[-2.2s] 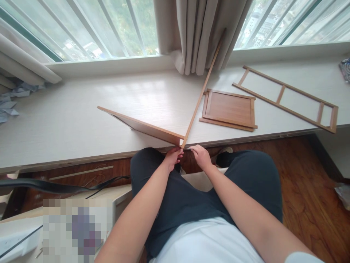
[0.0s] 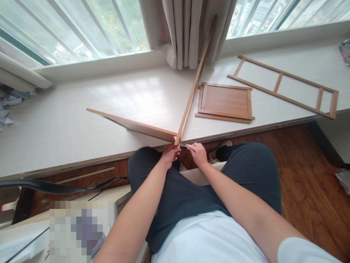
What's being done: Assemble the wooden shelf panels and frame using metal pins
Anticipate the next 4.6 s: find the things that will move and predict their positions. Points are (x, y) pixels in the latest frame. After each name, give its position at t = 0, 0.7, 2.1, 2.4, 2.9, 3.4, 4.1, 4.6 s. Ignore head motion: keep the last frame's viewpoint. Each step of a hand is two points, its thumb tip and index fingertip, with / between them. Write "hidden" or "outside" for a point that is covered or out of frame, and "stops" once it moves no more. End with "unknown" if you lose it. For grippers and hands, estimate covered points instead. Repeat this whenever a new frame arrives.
right hand: (188, 148)/(185, 146) (187, 146)/(187, 152) (187, 146)/(187, 150) (186, 146)/(188, 152) (186, 145)/(190, 151) (186, 146)/(193, 148) (187, 146)/(195, 147) (189, 146)/(196, 149)

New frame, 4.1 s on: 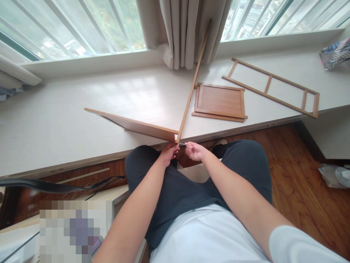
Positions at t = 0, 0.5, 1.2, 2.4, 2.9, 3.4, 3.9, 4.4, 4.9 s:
wooden ladder-shaped side frame: (194, 83) (192, 84) (190, 86) (191, 86) (191, 86) (190, 85) (190, 86) (190, 87) (189, 89)
small metal screwdriver: (183, 144) (183, 144) (182, 146) (179, 147) (179, 146) (179, 146) (180, 146) (181, 146) (182, 137)
right hand: (184, 145)/(192, 145) (186, 144)/(193, 147) (183, 149)/(184, 152) (181, 148)/(180, 151) (180, 147)/(180, 150) (180, 146)/(180, 150) (181, 147)/(181, 151) (182, 147)/(183, 151) (183, 138)/(187, 148)

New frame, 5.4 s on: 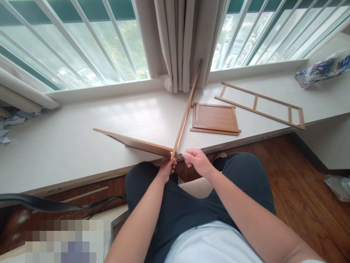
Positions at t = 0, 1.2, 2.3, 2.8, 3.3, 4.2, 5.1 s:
small metal screwdriver: (181, 153) (181, 154) (181, 153) (181, 153) (181, 153) (181, 161) (180, 161)

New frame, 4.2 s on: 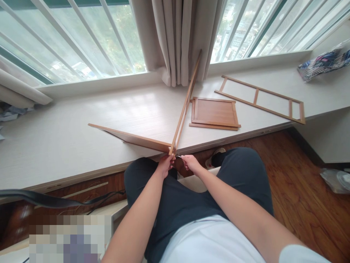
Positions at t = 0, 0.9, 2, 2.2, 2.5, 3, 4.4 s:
wooden ladder-shaped side frame: (186, 103) (186, 102) (186, 102) (186, 102) (186, 102) (186, 103) (169, 105)
wooden shelf panel: (134, 139) (134, 139) (134, 139) (134, 138) (134, 138) (134, 139) (95, 129)
small metal screwdriver: (180, 156) (179, 156) (179, 155) (179, 155) (179, 156) (183, 155) (194, 152)
left hand: (176, 153)/(174, 156) (176, 153)/(175, 156) (176, 154)/(175, 156) (176, 153)/(175, 156) (176, 153)/(175, 156) (176, 153)/(174, 156) (126, 139)/(130, 131)
right hand: (180, 156)/(186, 162) (179, 155)/(184, 160) (180, 157)/(184, 161) (180, 156)/(186, 161) (179, 155)/(184, 161) (184, 155)/(189, 161) (193, 155)/(193, 155)

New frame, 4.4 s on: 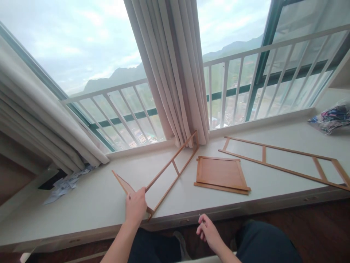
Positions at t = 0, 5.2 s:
wooden ladder-shaped side frame: (175, 167) (152, 187)
wooden shelf panel: (125, 187) (100, 200)
wooden shelf panel: (221, 173) (226, 185)
right hand: (199, 223)/(200, 222) (248, 186)/(251, 189)

